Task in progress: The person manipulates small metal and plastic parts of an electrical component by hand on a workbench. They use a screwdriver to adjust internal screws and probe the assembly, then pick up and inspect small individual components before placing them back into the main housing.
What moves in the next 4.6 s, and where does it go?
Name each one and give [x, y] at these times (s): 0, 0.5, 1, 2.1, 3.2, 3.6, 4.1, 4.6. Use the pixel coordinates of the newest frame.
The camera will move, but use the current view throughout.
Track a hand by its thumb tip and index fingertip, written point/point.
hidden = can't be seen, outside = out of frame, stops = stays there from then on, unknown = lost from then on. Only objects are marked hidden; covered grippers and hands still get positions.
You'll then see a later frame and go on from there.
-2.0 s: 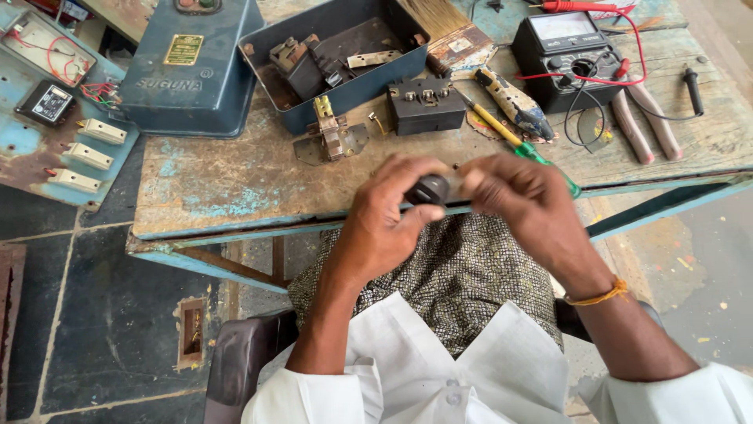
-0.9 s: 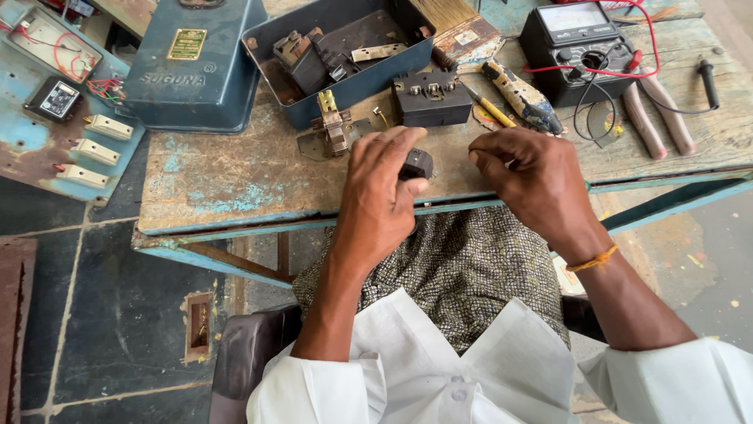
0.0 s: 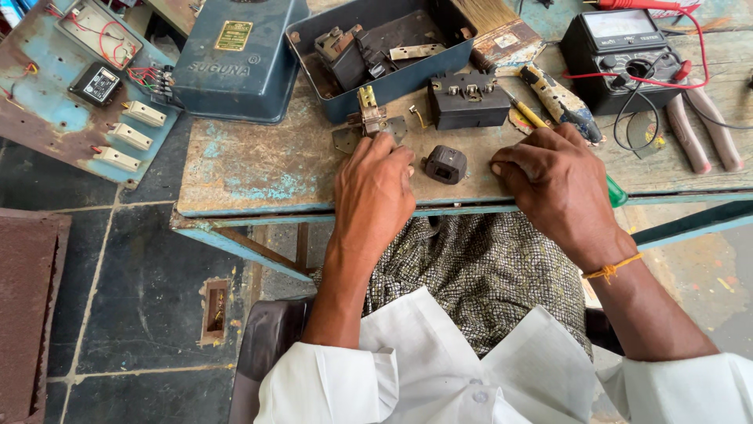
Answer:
small black coil block: [446, 164] [446, 164] [446, 164] [446, 164] [446, 164] [457, 172] [473, 177] [487, 184]
small brass ring terminal: [411, 168] [437, 176] [473, 187] [476, 186] [471, 182] [468, 181] [483, 184] [495, 197]
left hand: [401, 170]/[407, 157] [399, 174]/[399, 161] [469, 195]/[466, 174] [470, 191]/[470, 179] [457, 199]/[461, 133] [449, 187]/[456, 147] [475, 196]/[483, 161] [486, 214]/[485, 172]
right hand: [498, 169]/[499, 162] [499, 168]/[500, 153] [484, 190]/[471, 186] [488, 197]/[484, 184] [475, 191]/[480, 175] [469, 191]/[477, 176] [484, 196]/[494, 179] [491, 209]/[513, 192]

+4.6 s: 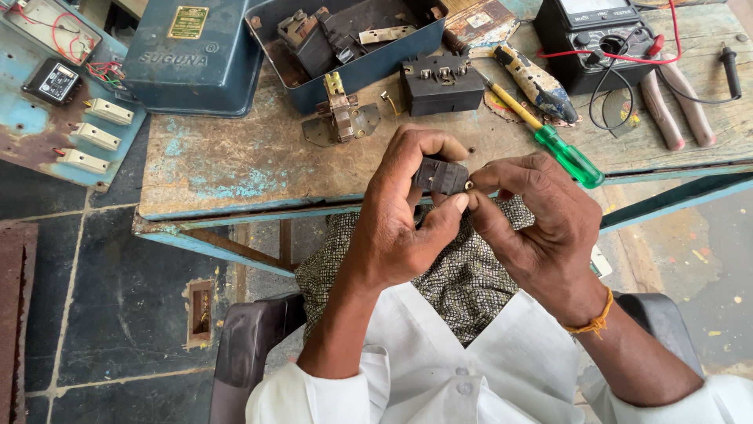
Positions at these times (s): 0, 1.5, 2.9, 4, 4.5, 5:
small black coil block: [441, 177] [441, 178] [384, 160] [368, 167] [372, 168] [376, 165]
small brass ring terminal: [468, 185] [470, 194] hidden [426, 155] [434, 154] hidden
left hand: [460, 202]/[457, 159] [459, 191]/[451, 167] [422, 160]/[409, 148] [421, 154]/[401, 144] [418, 160]/[408, 146] [415, 154]/[406, 144]
right hand: [466, 197]/[486, 179] [468, 204]/[481, 183] [477, 158]/[476, 147] [435, 163]/[431, 149] [449, 161]/[440, 151] [460, 148]/[461, 142]

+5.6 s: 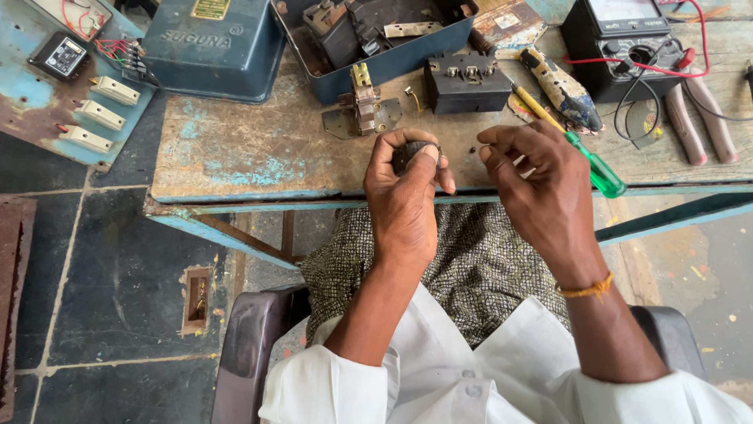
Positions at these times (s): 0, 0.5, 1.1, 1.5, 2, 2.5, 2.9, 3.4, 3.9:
small black coil block: [413, 155] [425, 159] [460, 162] [460, 164] [458, 163] [451, 161] [437, 156] stops
small brass ring terminal: hidden hidden [475, 146] [467, 146] [464, 144] [459, 141] hidden hidden hidden
tiny dark screw: [472, 150] [472, 150] [472, 150] [472, 150] [472, 150] [472, 150] [472, 150] [469, 149] [456, 135]
left hand: [430, 150]/[425, 143] [448, 156]/[439, 142] [476, 188]/[477, 141] [482, 189]/[471, 139] [482, 188]/[468, 139] [475, 186]/[460, 137] [459, 171]/[445, 130] [454, 168]/[435, 126] [456, 173]/[438, 126]
right hand: [488, 152]/[488, 137] [464, 163]/[458, 163] [483, 152]/[485, 149] [482, 149]/[476, 140] [478, 144]/[469, 139] [513, 121]/[498, 115] [492, 154]/[490, 143] [475, 156]/[477, 144] [465, 140]/[462, 133]

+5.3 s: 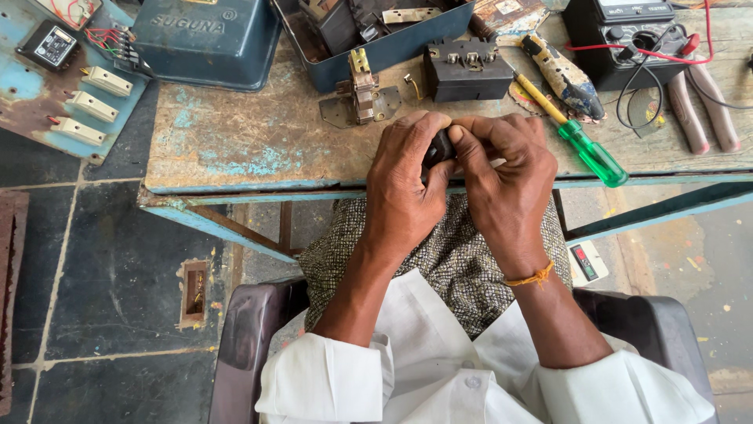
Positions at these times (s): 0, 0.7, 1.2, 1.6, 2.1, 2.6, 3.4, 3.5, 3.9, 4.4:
left hand: [452, 163]/[444, 113] [439, 164]/[449, 117] [443, 167]/[446, 120] [441, 167]/[445, 122] [441, 167]/[443, 122] [442, 164]/[441, 125] [449, 156]/[442, 126] [444, 162]/[441, 125] [446, 160]/[441, 125] [443, 170]/[442, 134]
right hand: [452, 132]/[459, 121] [456, 133]/[461, 126] [457, 132]/[463, 128] [453, 135]/[461, 128] [452, 138]/[461, 134] [451, 144]/[459, 135] [450, 145]/[458, 136] [451, 143]/[461, 137] [451, 141]/[460, 136] [455, 148]/[462, 140]

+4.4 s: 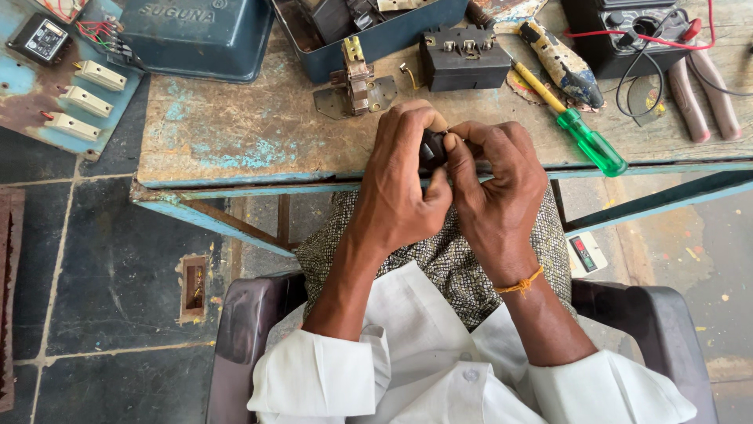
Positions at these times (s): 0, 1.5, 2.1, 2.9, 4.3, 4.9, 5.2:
left hand: [439, 162]/[437, 125] [449, 158]/[447, 131] [436, 148]/[443, 134] stops

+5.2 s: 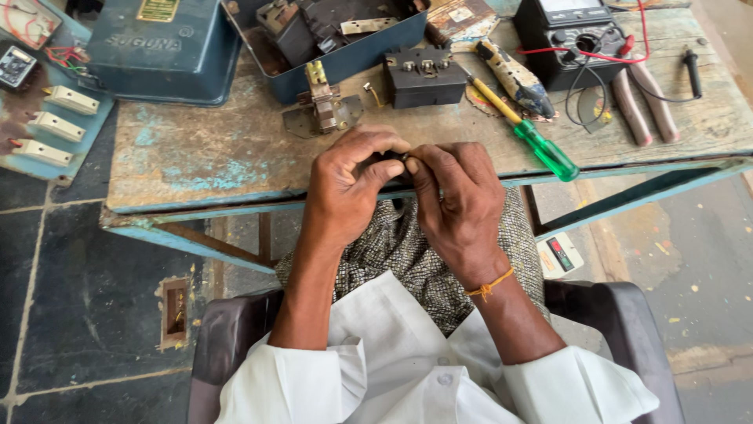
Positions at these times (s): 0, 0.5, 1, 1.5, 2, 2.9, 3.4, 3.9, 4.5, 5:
small black coil block: [392, 163] [394, 161] [396, 159] [398, 151] [395, 143] [395, 145] [396, 146] stops
green-handled screwdriver with yellow shaft: [518, 122] [518, 122] [518, 122] [521, 133] [549, 183] [511, 193] [513, 191] [518, 189] [527, 185] [529, 182]
tiny dark screw: [406, 155] [406, 155] [398, 150] [397, 141] [393, 133] [391, 132] [393, 132] [394, 132] [400, 132] [403, 131]
left hand: [404, 165]/[405, 148] [402, 162]/[405, 146] [396, 161]/[404, 141] [393, 153]/[405, 138] [393, 143]/[404, 129] [391, 141]/[402, 126] [393, 140]/[404, 127] [392, 140]/[405, 128] [397, 141]/[410, 127] [400, 140]/[408, 125]
right hand: [409, 162]/[416, 149] [409, 161]/[417, 151] [444, 151]/[442, 137] [526, 154]/[547, 141] [544, 202]/[556, 172] [508, 213]/[518, 180] [511, 213]/[522, 177] [518, 210]/[528, 173] [524, 205]/[537, 179] [526, 208]/[542, 181]

